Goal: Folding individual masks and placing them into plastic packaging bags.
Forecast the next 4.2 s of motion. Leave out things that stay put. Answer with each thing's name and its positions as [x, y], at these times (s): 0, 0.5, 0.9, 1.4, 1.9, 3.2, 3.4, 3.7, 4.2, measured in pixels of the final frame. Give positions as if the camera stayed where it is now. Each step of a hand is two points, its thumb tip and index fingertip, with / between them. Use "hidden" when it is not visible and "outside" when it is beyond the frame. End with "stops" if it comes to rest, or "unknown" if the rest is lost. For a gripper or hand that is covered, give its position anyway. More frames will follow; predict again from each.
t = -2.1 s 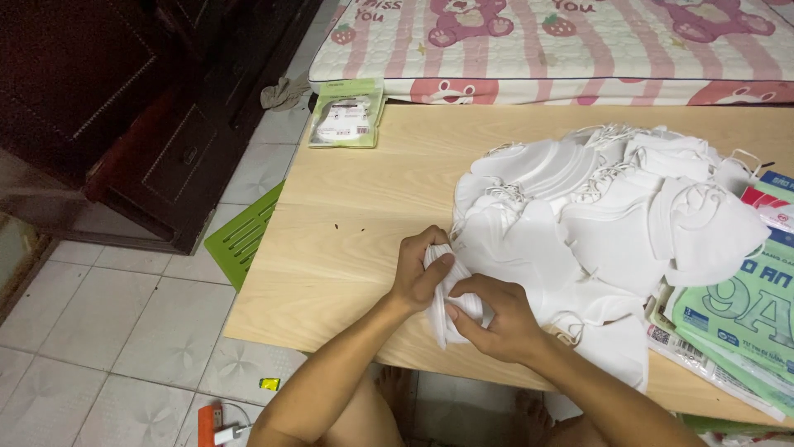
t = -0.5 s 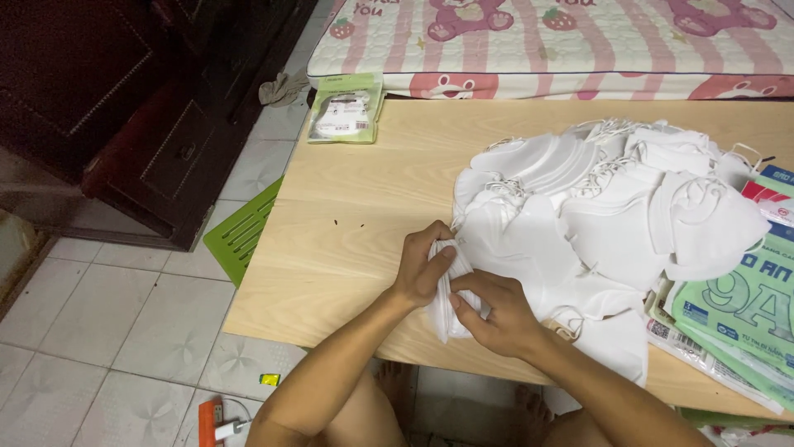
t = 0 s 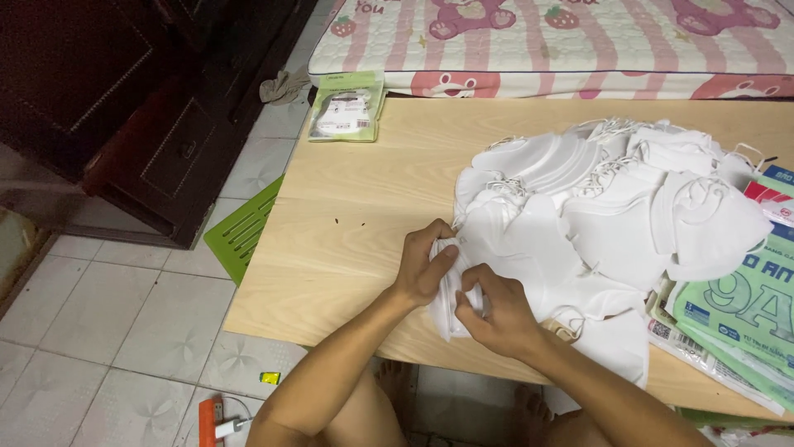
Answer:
stack of white face masks: [450, 289] [451, 290] [452, 287] [452, 289] [452, 289] [451, 286] [451, 291] [470, 260] [479, 270]
left hand: [456, 245]/[453, 251] [452, 243]/[453, 248] [449, 244]/[455, 242] [445, 243]/[454, 241] [448, 242]/[454, 239] [443, 240]/[447, 232] [441, 234]/[444, 226] [459, 252]/[457, 231] [476, 280]/[463, 259]
right hand: [463, 297]/[466, 295] [459, 295]/[445, 294] [454, 298]/[457, 298] [459, 296]/[463, 290] [459, 294]/[444, 291] [464, 294]/[445, 292] [442, 304]/[442, 288] [492, 263]/[497, 233] [497, 276]/[524, 281]

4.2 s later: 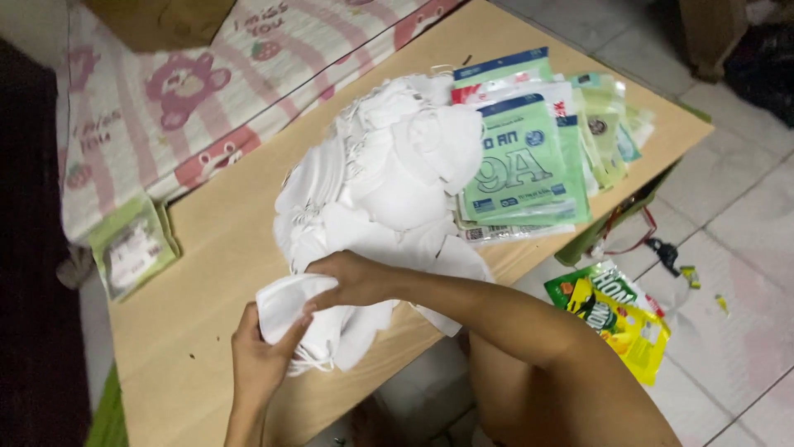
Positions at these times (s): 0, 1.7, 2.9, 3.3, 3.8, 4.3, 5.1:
stack of white face masks: [295, 310] [227, 332] [271, 274] [310, 244] [312, 292] [317, 308] [321, 305]
green Bao An plastic mask bag: [515, 161] hidden [205, 339] [269, 292] [269, 285] [258, 285] [261, 272]
left hand: [305, 317]/[286, 309] [224, 337]/[207, 333] [251, 306]/[237, 297] [298, 313]/[278, 289] [285, 318]/[289, 320] [273, 307]/[278, 303] [277, 311]/[285, 291]

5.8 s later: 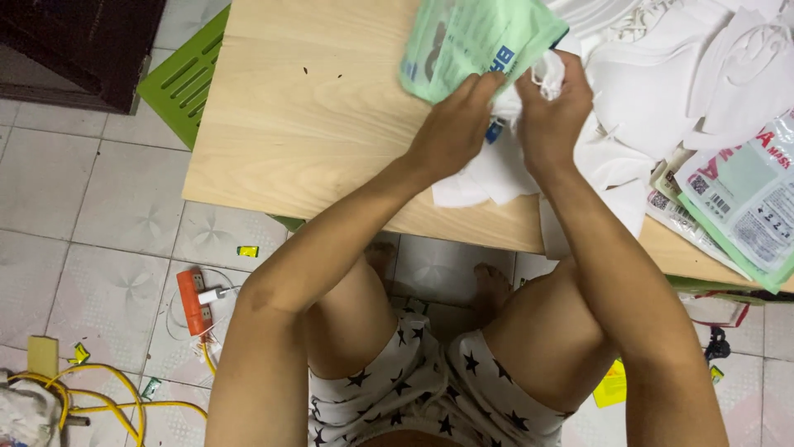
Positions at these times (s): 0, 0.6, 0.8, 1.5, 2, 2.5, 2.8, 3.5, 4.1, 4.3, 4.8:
stack of white face masks: [527, 81] [505, 100] [498, 107] [469, 133] [492, 153] [494, 162] [487, 162] [487, 158] [475, 162] [475, 160] [479, 156]
green Bao An plastic mask bag: [478, 47] [528, 88] [506, 132] [487, 91] [495, 117] [497, 119] [493, 121] [495, 119] [483, 120] stops
left hand: [488, 105]/[503, 79] [526, 148]/[538, 91] [507, 168]/[524, 76] [456, 62]/[455, 37] [451, 69]/[453, 87] [449, 70]/[433, 98] [450, 67]/[437, 87] [484, 82]/[475, 90] [474, 81]/[465, 88] stops
right hand: [520, 74]/[531, 61] [498, 97]/[490, 74] [495, 112]/[481, 87] [543, 71]/[531, 74] [566, 53]/[555, 45] [564, 57]/[562, 62] [546, 63]/[545, 60] [532, 75]/[550, 94] [523, 76]/[533, 86] stops

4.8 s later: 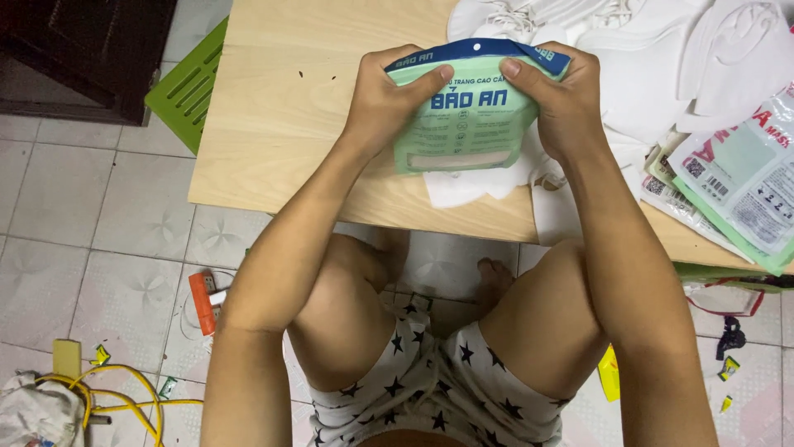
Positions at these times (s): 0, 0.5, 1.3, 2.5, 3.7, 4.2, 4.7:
stack of white face masks: [462, 147] [458, 146] [459, 142] [456, 142] [454, 149] stops
green Bao An plastic mask bag: [465, 108] [462, 106] [466, 103] [462, 104] [464, 120] [456, 116] [450, 117]
left hand: [452, 68]/[445, 78] [449, 69]/[443, 68] [453, 66]/[447, 64] [450, 66]/[444, 65] [447, 87]/[455, 76] [444, 81]/[452, 67] [409, 83]/[418, 72]
right hand: [502, 63]/[512, 73] [498, 64]/[510, 78] [502, 63]/[510, 72] [498, 62]/[505, 71] [487, 84]/[494, 74] [487, 79]/[490, 73] [484, 131]/[484, 96]

